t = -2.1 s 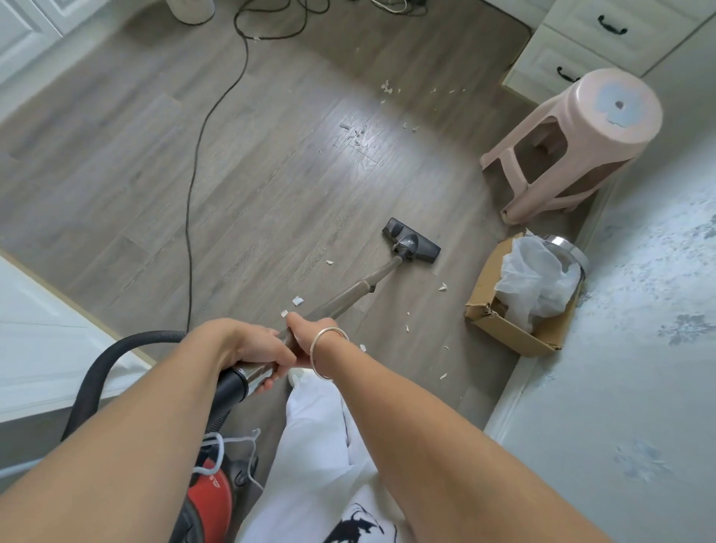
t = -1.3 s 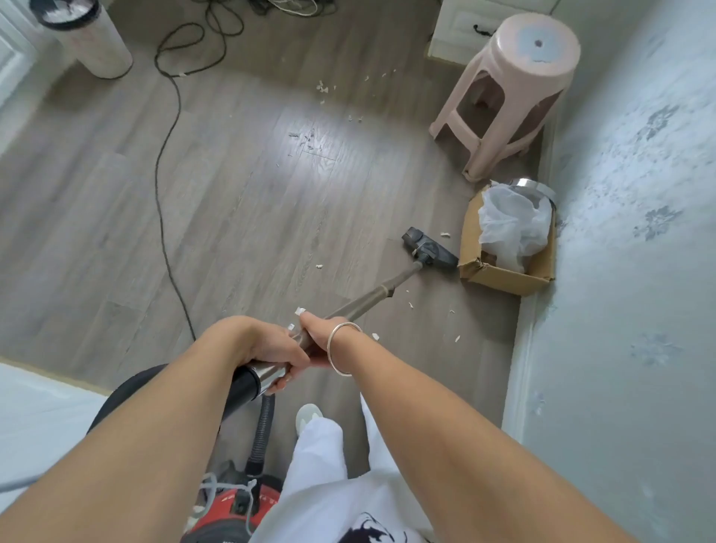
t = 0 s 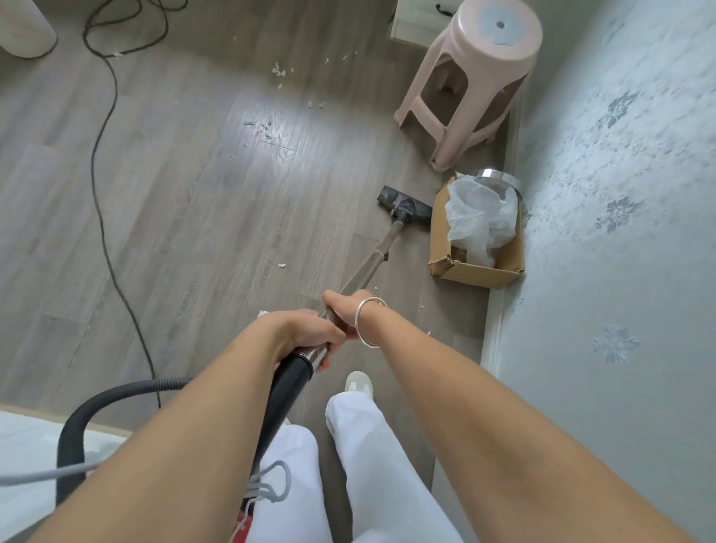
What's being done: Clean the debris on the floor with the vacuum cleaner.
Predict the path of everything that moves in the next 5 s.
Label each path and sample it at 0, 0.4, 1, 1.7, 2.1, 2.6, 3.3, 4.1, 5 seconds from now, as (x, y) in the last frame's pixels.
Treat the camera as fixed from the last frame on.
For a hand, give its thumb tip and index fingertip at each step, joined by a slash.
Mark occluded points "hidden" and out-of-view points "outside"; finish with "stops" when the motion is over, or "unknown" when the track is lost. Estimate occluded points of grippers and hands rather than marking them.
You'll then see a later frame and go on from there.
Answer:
vacuum cleaner wand with floor head: (360, 278) (359, 296) (290, 441) outside outside outside outside outside (233, 533)
left hand: (328, 351)/(326, 347) (309, 383)/(309, 368) outside/(212, 530) outside outside outside outside outside outside
right hand: (329, 299)/(335, 316) (316, 329)/(317, 341) (226, 480)/(221, 504) outside outside outside outside outside outside

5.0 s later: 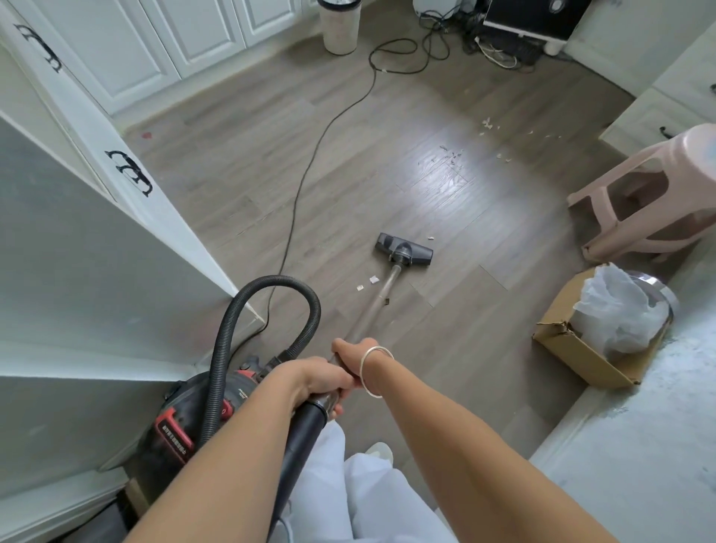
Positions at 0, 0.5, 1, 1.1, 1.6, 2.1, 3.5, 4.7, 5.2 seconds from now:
vacuum cleaner wand with floor head: (367, 319) (402, 302) (415, 227) (416, 209) (453, 134) (528, 73) (453, 61) (415, 72) (462, 34)
left hand: (350, 391)/(339, 395) (393, 369)/(386, 373) (387, 282)/(395, 285) (385, 263)/(394, 265) (427, 177)/(435, 170) (504, 107)/(509, 102) (429, 97)/(436, 94) (386, 106)/(390, 104) (440, 62)/(444, 56)
right hand: (332, 344)/(343, 358) (375, 326)/(384, 339) (374, 254)/(379, 266) (372, 237)/(373, 253) (423, 160)/(427, 169) (498, 98)/(506, 97) (422, 84)/(432, 81) (383, 91)/(389, 100) (435, 53)/(438, 64)

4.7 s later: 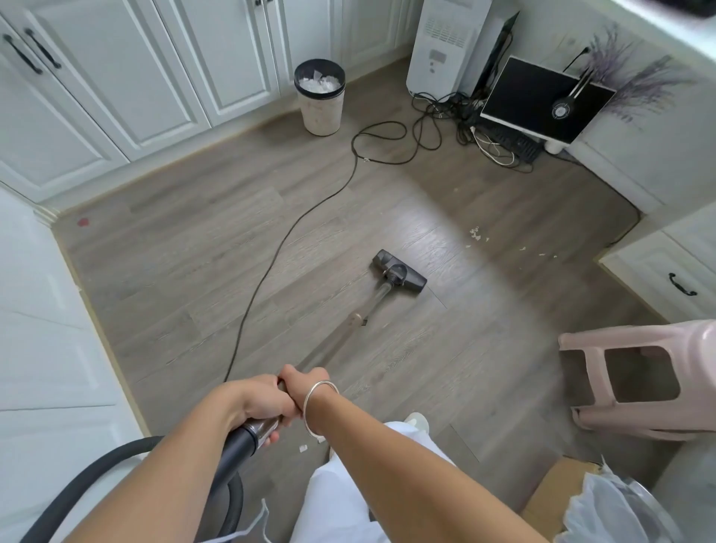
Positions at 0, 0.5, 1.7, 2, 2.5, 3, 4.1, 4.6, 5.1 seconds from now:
vacuum cleaner wand with floor head: (338, 338) (416, 268) (446, 198) (435, 198) (452, 166) (486, 125) (400, 115) (355, 104) (367, 109)
left hand: (278, 419)/(287, 412) (376, 323)/(381, 320) (413, 229)/(406, 232) (405, 230)/(397, 237) (415, 198)/(422, 196) (461, 159)/(462, 154) (384, 150)/(386, 143) (341, 138)/(343, 131) (358, 151)/(356, 144)
right hand: (286, 372)/(293, 386) (377, 290)/(380, 302) (403, 215)/(400, 226) (394, 218)/(396, 226) (415, 181)/(419, 187) (454, 141)/(457, 150) (372, 136)/(374, 150) (328, 128)/(334, 147) (347, 136)/(354, 140)

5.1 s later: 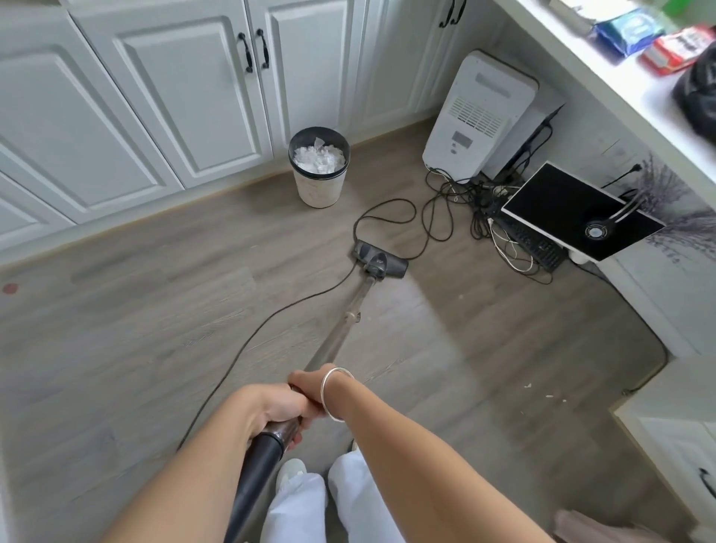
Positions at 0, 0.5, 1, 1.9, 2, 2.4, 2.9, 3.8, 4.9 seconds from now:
vacuum cleaner wand with floor head: (337, 337) (326, 357) (378, 364) (455, 327) (446, 328) (396, 326) (374, 307) (367, 286) (312, 289)
left hand: (308, 423)/(302, 425) (282, 442)/(282, 443) (332, 430)/(336, 432) (413, 381)/(420, 379) (400, 383)/(407, 382) (347, 386)/(350, 381) (331, 372)/(334, 370) (312, 354)/(316, 350) (287, 360)/(282, 358)
right hand: (300, 377)/(307, 393) (280, 391)/(292, 399) (334, 384)/(339, 398) (409, 344)/(412, 357) (398, 346)/(402, 360) (346, 344)/(348, 359) (319, 330)/(324, 349) (315, 313)/(322, 327) (276, 321)/(288, 335)

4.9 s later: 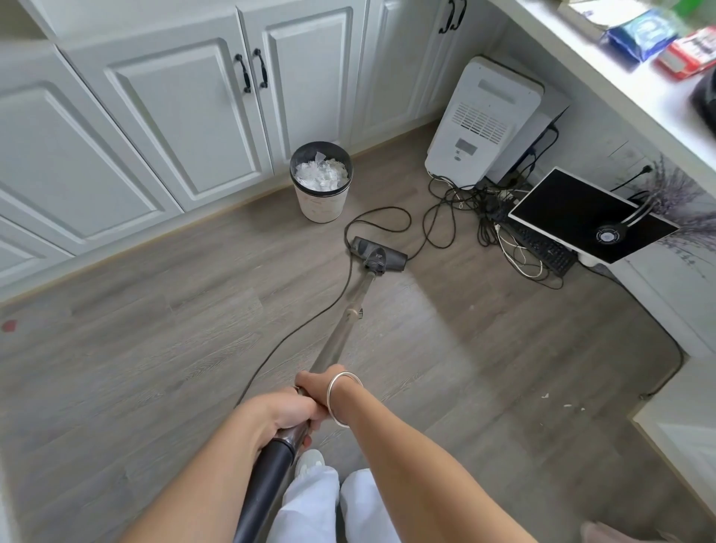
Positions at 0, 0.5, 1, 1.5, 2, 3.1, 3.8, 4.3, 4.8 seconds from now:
vacuum cleaner wand with floor head: (337, 339) (336, 354) (324, 456) outside outside outside outside (635, 507) (557, 468)
left hand: (317, 423)/(313, 425) (293, 452)/(300, 442) outside outside outside outside outside (558, 536)/outside (484, 482)/(483, 481)
right hand: (301, 377)/(312, 387) (289, 396)/(309, 401) (253, 500)/(271, 501) outside outside outside outside (579, 500)/(591, 522) (504, 449)/(497, 453)

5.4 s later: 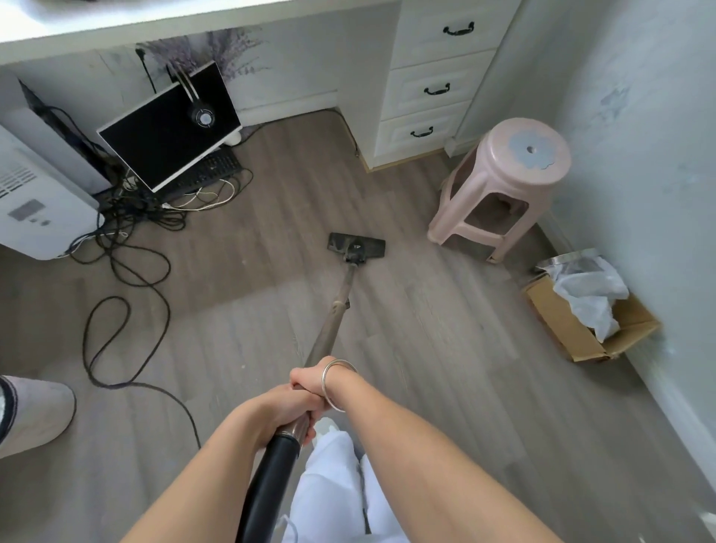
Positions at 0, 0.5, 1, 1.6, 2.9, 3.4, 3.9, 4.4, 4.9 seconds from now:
vacuum cleaner wand with floor head: (329, 331) (409, 369) (549, 463) outside outside outside outside outside outside
left hand: (311, 416)/(316, 411) (372, 476)/(370, 456) outside outside outside outside outside outside outside
right hand: (295, 379)/(302, 388) (358, 404)/(367, 404) (489, 473)/(487, 478) outside outside outside outside outside outside

